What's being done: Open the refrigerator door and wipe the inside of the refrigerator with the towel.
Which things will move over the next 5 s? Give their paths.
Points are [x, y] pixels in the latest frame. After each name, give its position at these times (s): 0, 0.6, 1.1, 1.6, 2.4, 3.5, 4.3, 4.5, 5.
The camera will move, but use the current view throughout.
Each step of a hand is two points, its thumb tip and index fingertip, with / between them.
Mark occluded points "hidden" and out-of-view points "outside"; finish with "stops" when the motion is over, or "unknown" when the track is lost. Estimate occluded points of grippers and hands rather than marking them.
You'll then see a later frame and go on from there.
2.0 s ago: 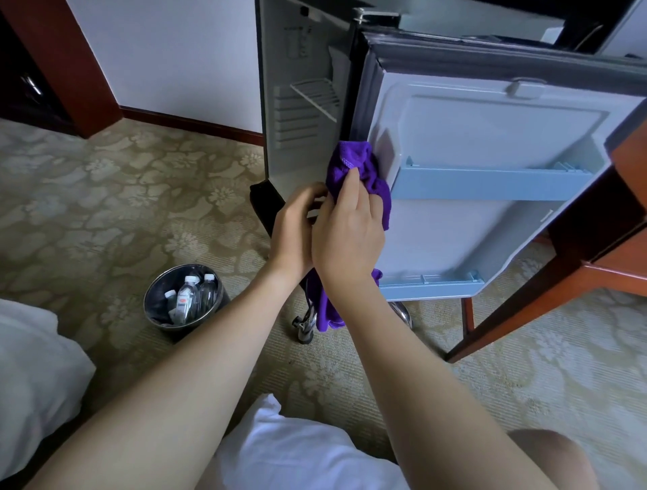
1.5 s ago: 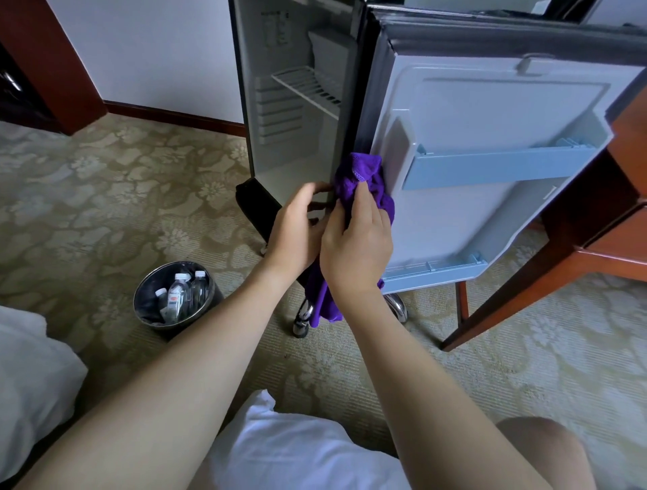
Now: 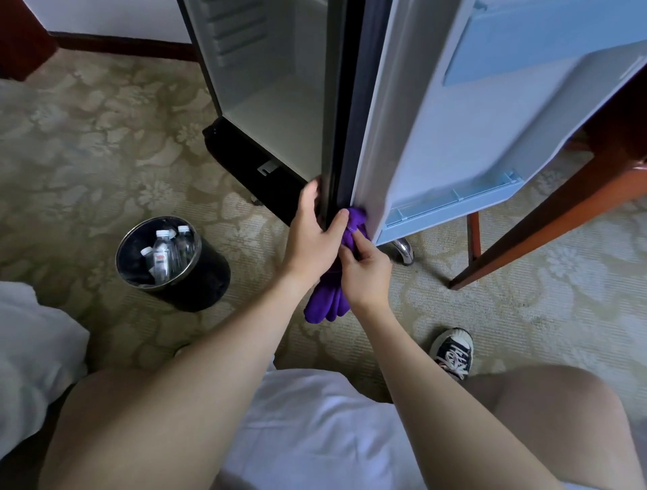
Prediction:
purple towel: [336, 268] [348, 278] [414, 232] [439, 217] [392, 212] [447, 184] [352, 211] [359, 203] [428, 185]
mini refrigerator door: [475, 101] [484, 106] [532, 46] [539, 41] [520, 55] [468, 62] [472, 68] [470, 66] [458, 72]
left hand: [344, 212]/[323, 181] [354, 209]/[327, 195] [377, 208]/[357, 188] [403, 178]/[379, 166] [362, 187]/[348, 179] [324, 186]/[314, 177] [323, 181]/[308, 175] [320, 187]/[307, 176] [373, 233]/[368, 211]
right hand: [340, 245]/[335, 234] [357, 245]/[351, 229] [451, 206]/[447, 183] [469, 181]/[467, 151] [409, 133]/[413, 95] [504, 99]/[511, 118] [343, 145]/[345, 108] [373, 138]/[378, 105] [456, 125]/[471, 90]

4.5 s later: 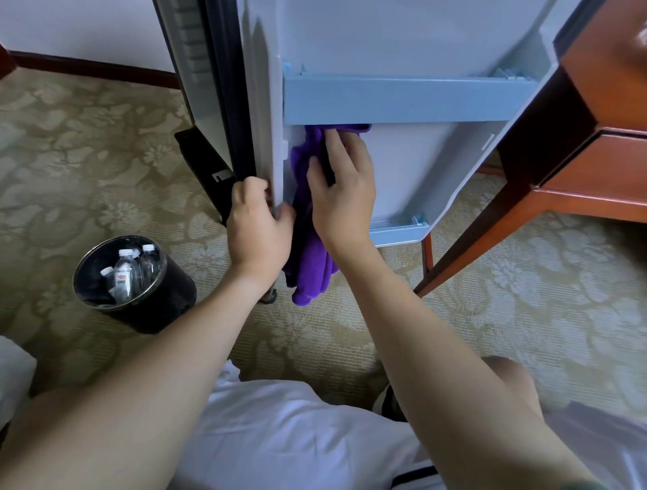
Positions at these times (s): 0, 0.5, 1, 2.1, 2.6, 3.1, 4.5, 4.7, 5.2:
purple towel: [311, 217] [368, 203] [407, 207] [338, 201] [309, 203] [351, 229] [317, 252] [317, 256] [355, 245]
mini refrigerator door: [394, 111] [389, 114] [388, 116] [393, 114] [386, 115] [381, 120] [387, 119] [385, 122] [380, 120]
left hand: [278, 205]/[267, 195] [327, 245]/[323, 225] [307, 248]/[318, 239] [318, 260]/[318, 237] [318, 259]/[311, 253] [316, 262]/[310, 238] [305, 271]/[304, 259] [300, 268]/[302, 259] [301, 259]/[309, 247]
right hand: [321, 164]/[324, 138] [386, 155]/[396, 128] [438, 155]/[455, 135] [340, 196]/[339, 196] [299, 208]/[293, 206] [369, 201]/[367, 186] [305, 228]/[291, 229] [307, 231]/[292, 230] [389, 234]/[371, 227]

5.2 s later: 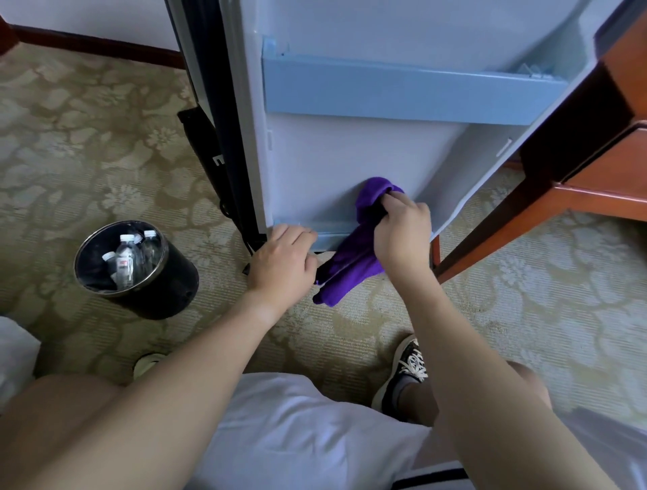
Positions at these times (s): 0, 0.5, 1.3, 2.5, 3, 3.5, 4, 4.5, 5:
purple towel: [362, 240] [389, 237] [332, 207] [346, 208] [391, 194] [360, 212] [388, 177] [389, 187] [328, 160]
mini refrigerator door: [394, 106] [391, 105] [400, 82] [417, 87] [461, 82] [492, 67] [429, 184] stops
mini refrigerator: [194, 66] [194, 66] [194, 66] outside outside outside [286, 26] [316, 33] [302, 88]
left hand: [304, 253]/[313, 240] [309, 262]/[314, 240] [261, 104]/[229, 50] outside outside [372, 11]/outside [366, 97]/[387, 70] [301, 169]/[302, 146] [325, 182]/[319, 167]
right hand: [399, 230]/[380, 221] [421, 222]/[409, 222] [367, 157]/[367, 128] [357, 70]/[342, 54] [426, 67]/[411, 32] [400, 68]/outside [400, 64]/[380, 6] [409, 111]/[402, 72] [352, 111]/[367, 83]

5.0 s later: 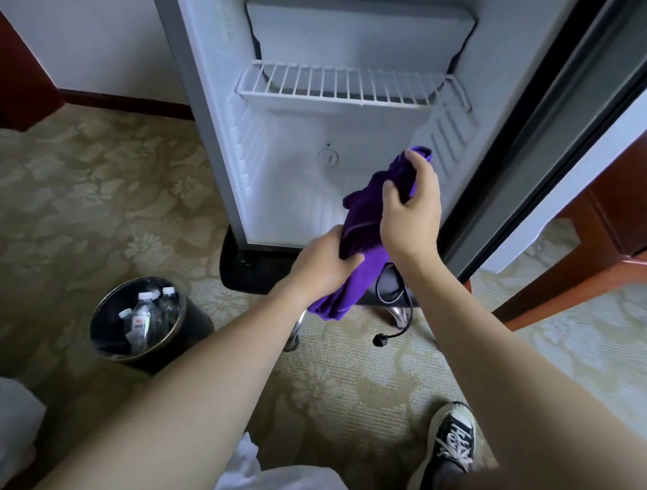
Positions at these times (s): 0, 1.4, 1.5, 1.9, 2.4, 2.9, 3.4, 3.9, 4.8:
purple towel: [364, 232] [329, 196] [328, 192] [328, 182] [328, 191] [324, 215] [320, 239] [312, 222] [310, 244]
left hand: [360, 254]/[351, 236] [315, 201]/[309, 186] [316, 195]/[310, 180] [317, 181]/[312, 175] [318, 196]/[313, 197] [316, 226]/[313, 219] [314, 249]/[310, 245] [313, 226]/[298, 226] [297, 220]/[293, 227]
right hand: [392, 185]/[408, 156] [340, 197]/[378, 188] [340, 193]/[375, 187] [340, 180]/[363, 179] [340, 190]/[360, 189] [335, 221]/[345, 218] [337, 247]/[343, 241] [332, 211]/[334, 191] [279, 187]/[273, 177]

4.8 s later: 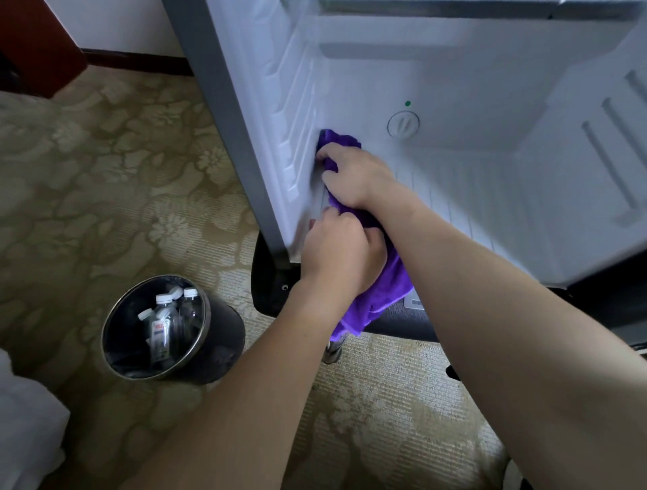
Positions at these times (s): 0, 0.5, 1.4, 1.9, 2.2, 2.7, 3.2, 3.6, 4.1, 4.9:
purple towel: [372, 253] [376, 256] [414, 245] [439, 252] [449, 277] [458, 304] [424, 306] [398, 304] [386, 289] [433, 276]
left hand: [360, 224]/[352, 233] [353, 235]/[349, 240] [350, 256]/[348, 217] [356, 266]/[354, 229] [360, 268]/[353, 228] [370, 272]/[351, 233] [365, 272]/[354, 255] [355, 279]/[349, 259] [337, 279]/[345, 257] [342, 290]/[355, 260]
right hand: [331, 170]/[321, 154] [341, 179]/[341, 142] [463, 168]/[466, 161] [489, 187]/[490, 158] [492, 208]/[497, 185] [490, 241]/[492, 211] [406, 250]/[385, 218] [365, 260]/[333, 228] [345, 215]/[319, 184] [460, 180]/[457, 150]

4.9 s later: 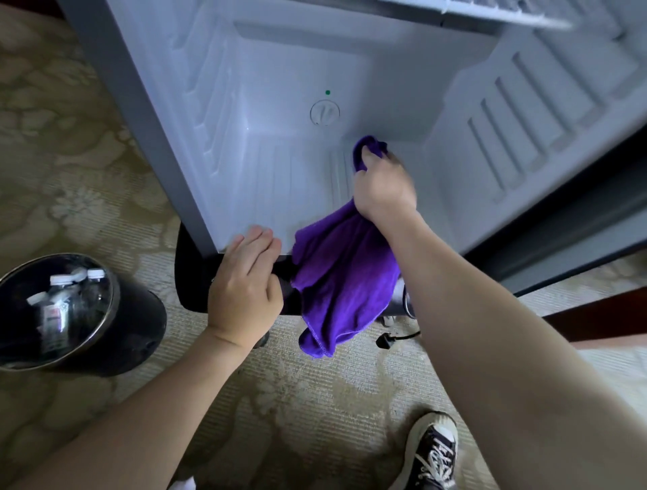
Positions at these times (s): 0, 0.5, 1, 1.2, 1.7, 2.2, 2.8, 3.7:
purple towel: [346, 258] [380, 256] [382, 285] [369, 291] [344, 293] [331, 290] [210, 278] [216, 216]
left hand: [252, 266]/[268, 238] [259, 272]/[272, 242] [265, 274]/[273, 245] [267, 278]/[277, 249] [204, 247]/[174, 220] [206, 237]/[199, 227] [198, 198]/[216, 219] [160, 89]/[162, 95]
right hand: [370, 169]/[371, 142] [411, 170]/[412, 148] [416, 214]/[419, 190] [390, 235]/[387, 204] [347, 243]/[339, 216] [315, 250]/[301, 223] [234, 235]/[233, 186] [216, 73]/[217, 23]

